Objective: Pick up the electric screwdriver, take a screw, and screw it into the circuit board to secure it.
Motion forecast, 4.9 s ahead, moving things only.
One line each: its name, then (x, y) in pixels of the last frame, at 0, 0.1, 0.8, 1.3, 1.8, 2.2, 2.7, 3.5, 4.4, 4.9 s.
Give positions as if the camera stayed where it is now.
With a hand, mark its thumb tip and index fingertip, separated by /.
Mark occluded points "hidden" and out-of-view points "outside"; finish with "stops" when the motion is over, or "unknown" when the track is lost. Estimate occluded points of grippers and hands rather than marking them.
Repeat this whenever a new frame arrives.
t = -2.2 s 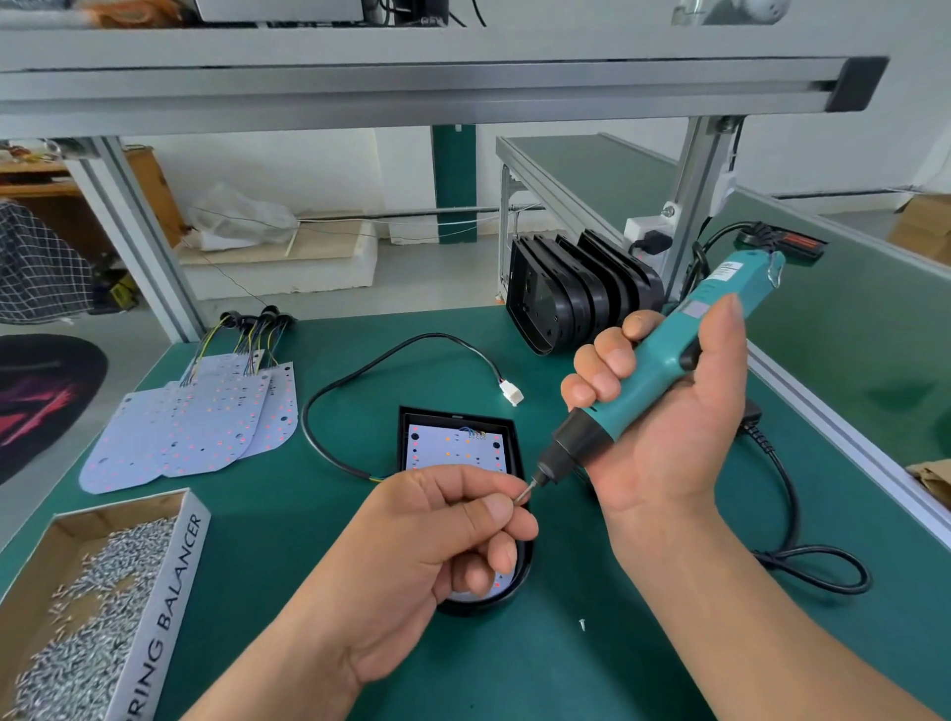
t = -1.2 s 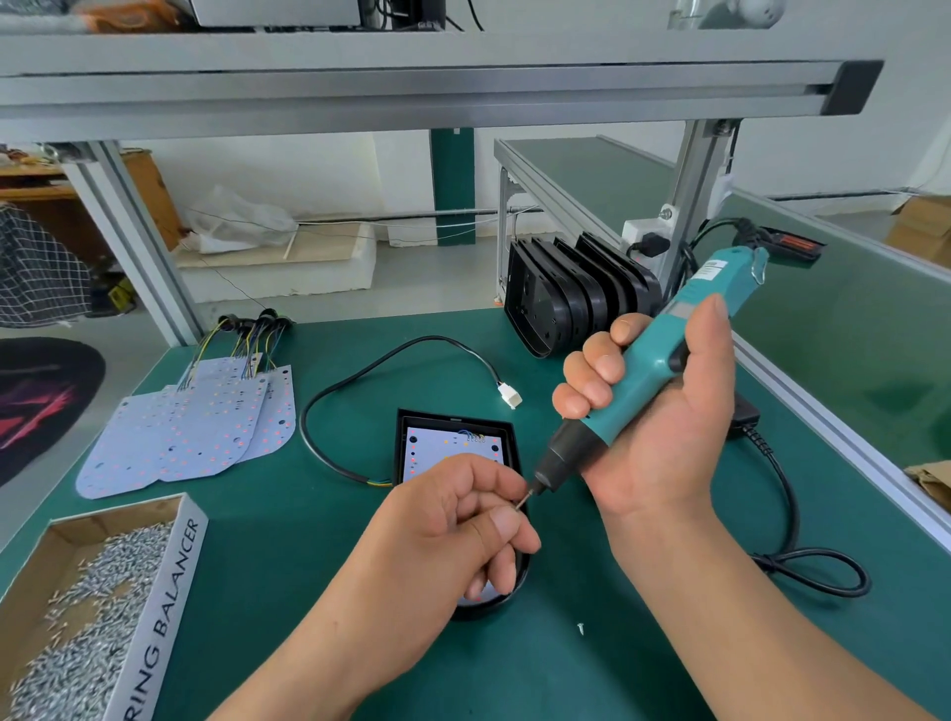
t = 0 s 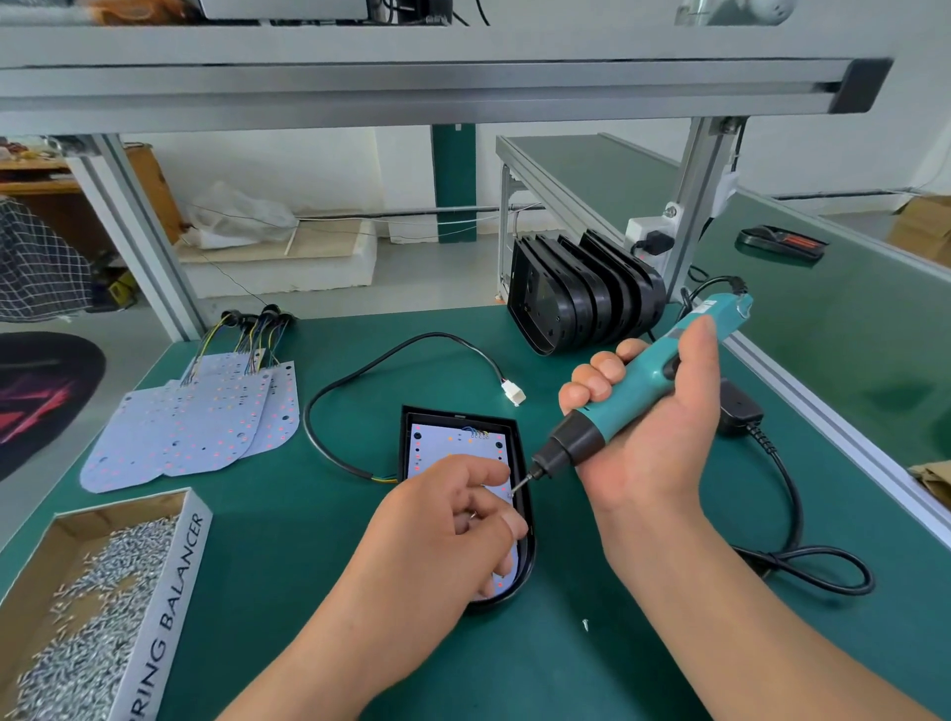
teal electric screwdriver: (639, 387) (638, 387) (651, 378) (652, 378) (658, 372) (658, 370) (662, 371) stops
left hand: (501, 516)/(506, 476) (477, 500)/(492, 474) (456, 476)/(479, 465) (488, 492)/(516, 476) (497, 495)/(513, 496) (512, 502)/(511, 497) (505, 498)/(516, 494) (516, 502)/(523, 491) (517, 504)/(520, 492) (508, 503)/(516, 489)
right hand: (695, 318)/(630, 359) (692, 320)/(628, 358) (707, 311)/(638, 352) (711, 314)/(639, 349) (712, 308)/(641, 344) (707, 308)/(639, 345) (720, 306)/(644, 341) (732, 305)/(653, 340) (719, 305)/(644, 342) (716, 301)/(640, 341)

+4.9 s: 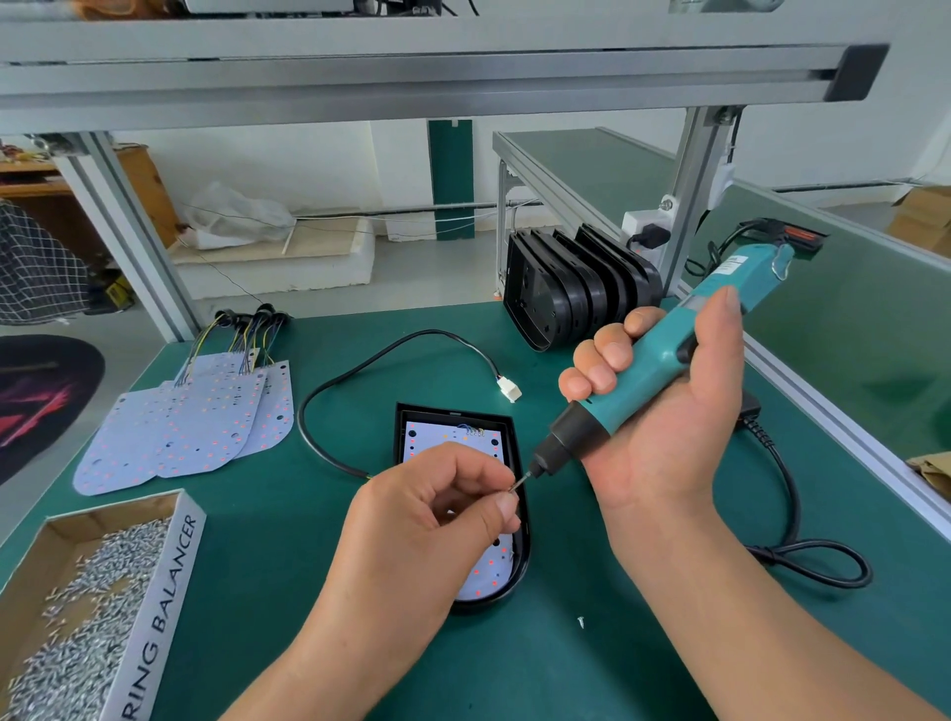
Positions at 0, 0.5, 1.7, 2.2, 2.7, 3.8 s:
teal electric screwdriver: (658, 360) (646, 372) (619, 346) (614, 351) (606, 342) (628, 333)
black casing with LED board and cable: (461, 502) (461, 502) (465, 524) (465, 524) (463, 524) (457, 519)
small silver screw: (514, 489) (510, 488) (509, 461) stops
left hand: (501, 501)/(508, 487) (519, 493)/(507, 441) (436, 511)/(432, 482) (442, 510)/(431, 483) (436, 509)/(440, 485) (428, 502)/(432, 483)
right hand: (708, 294)/(632, 335) (695, 308)/(626, 346) (623, 304)/(593, 343) (613, 309)/(585, 350) (579, 309)/(566, 354) (604, 288)/(580, 328)

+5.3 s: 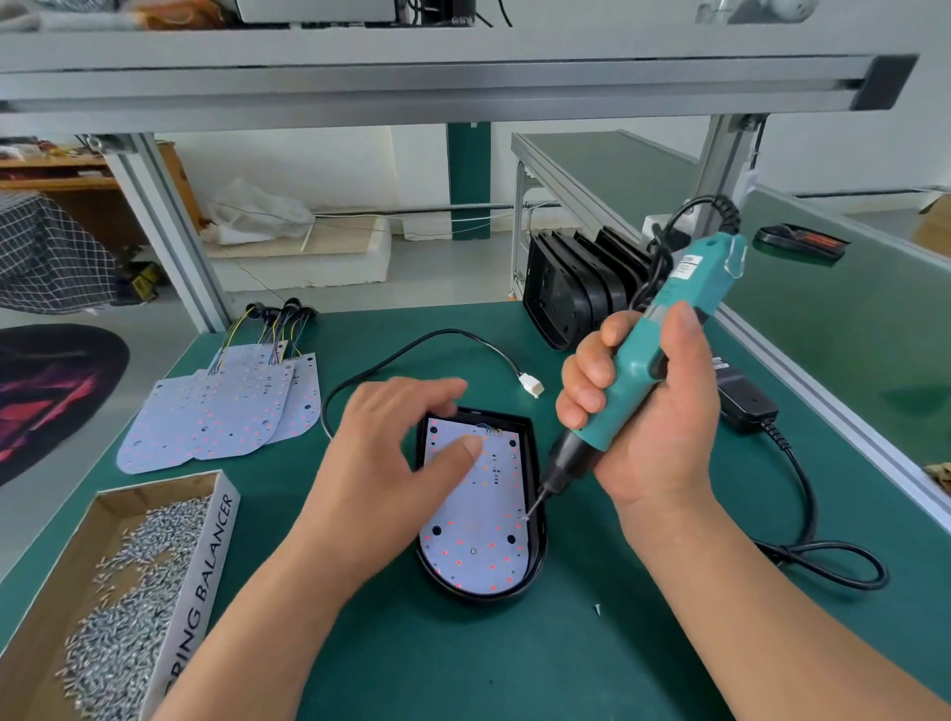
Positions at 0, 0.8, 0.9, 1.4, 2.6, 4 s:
teal electric screwdriver: (643, 361) (671, 358) (673, 358) (663, 358) (662, 347) (633, 327)
small silver screw: hidden (529, 492) (529, 491) (526, 493) (520, 485) (490, 446)
left hand: (474, 442)/(466, 389) (524, 499)/(531, 486) (524, 500)/(531, 487) (522, 498)/(522, 507) (519, 491)/(521, 510) (445, 489)/(460, 478)
right hand: (657, 309)/(610, 345) (705, 296)/(642, 333) (711, 296)/(644, 334) (687, 300)/(630, 337) (668, 303)/(616, 337) (638, 278)/(607, 314)

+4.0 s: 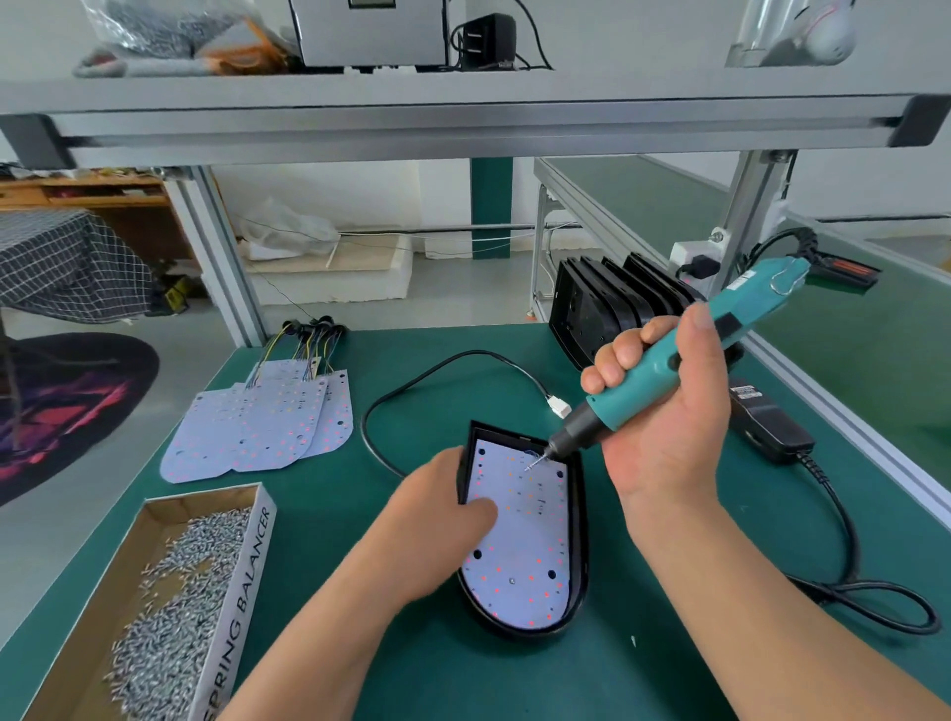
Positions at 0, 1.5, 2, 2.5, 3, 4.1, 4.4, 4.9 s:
teal electric screwdriver: (673, 357) (612, 359) (612, 357) (688, 407) (660, 439) hidden hidden (699, 484)
black casing with LED board and cable: (523, 528) (564, 565) (567, 565) (513, 517) (478, 498) (473, 495) (470, 490) (465, 458)
left hand: (479, 510)/(493, 500) (525, 530)/(540, 522) (524, 529)/(542, 520) (483, 485)/(490, 485) (428, 472)/(413, 479) (429, 479)/(420, 472) (426, 473)/(403, 467) (426, 441)/(435, 437)
right hand: (679, 308)/(647, 343) (553, 354)/(570, 388) (557, 348)/(567, 381) (651, 343)/(650, 385) (602, 431)/(653, 448) (541, 383)/(536, 385) (527, 363)/(510, 353) (577, 456)/(542, 432)

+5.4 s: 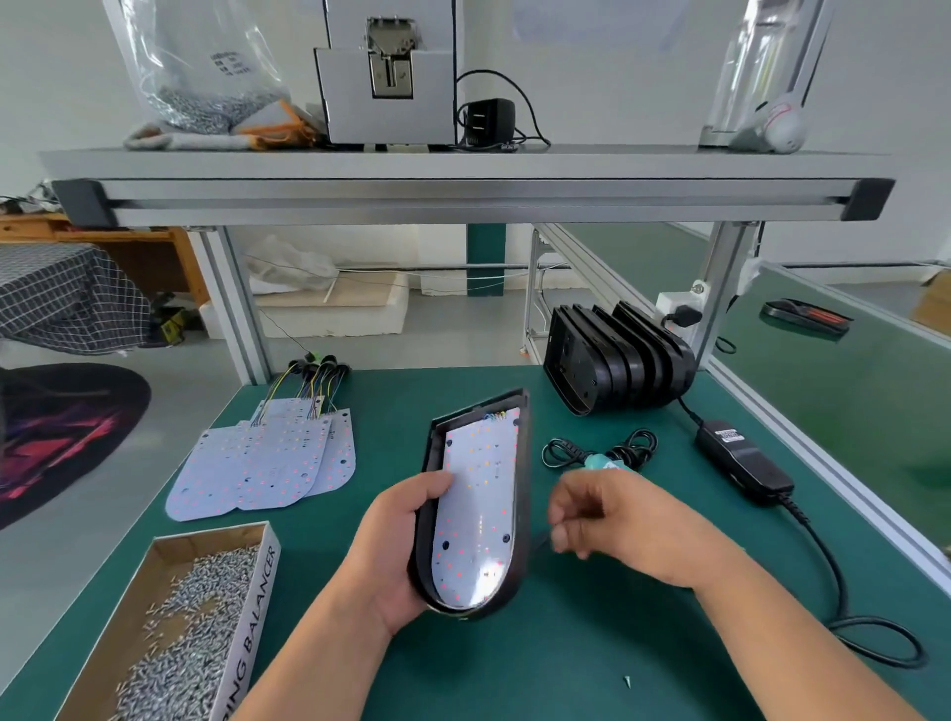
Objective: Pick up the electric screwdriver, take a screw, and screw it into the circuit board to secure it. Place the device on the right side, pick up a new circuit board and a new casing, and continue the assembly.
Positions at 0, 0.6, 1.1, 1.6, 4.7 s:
black casing with LED board and cable: (474, 502) (503, 508) (598, 457) outside hidden
white LED circuit board with cable: (281, 461) (281, 461) (281, 461) (281, 461) (436, 453)
left hand: (458, 488)/(486, 496) (470, 481)/(484, 467) (469, 462)/(487, 453) (494, 483)/(506, 487) (388, 454)/(402, 448)
right hand: (562, 534)/(558, 529) (528, 493)/(522, 446) (629, 452)/(610, 421) outside (452, 340)/(453, 356)

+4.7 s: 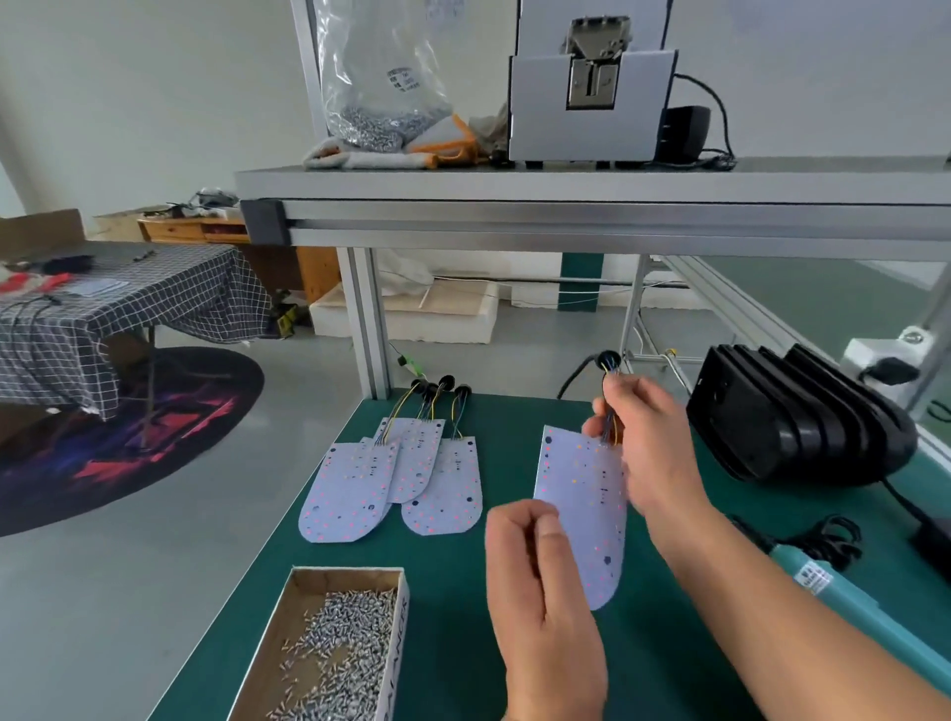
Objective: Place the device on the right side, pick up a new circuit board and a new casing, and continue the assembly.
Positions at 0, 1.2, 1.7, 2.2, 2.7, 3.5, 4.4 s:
white LED circuit board with cable: (582, 513) outside outside outside outside outside outside
left hand: (543, 516)/(563, 513) (638, 549)/(650, 541) (661, 611)/(706, 614) (617, 542)/(635, 527) (664, 605)/(721, 583) outside/(633, 648) (585, 518)/(595, 546)
right hand: (605, 380)/(607, 400) (714, 552)/(705, 564) (767, 441)/(758, 474) (775, 705)/(808, 716) (633, 546)/(622, 501) (823, 531)/(780, 489) (798, 528)/(761, 481)

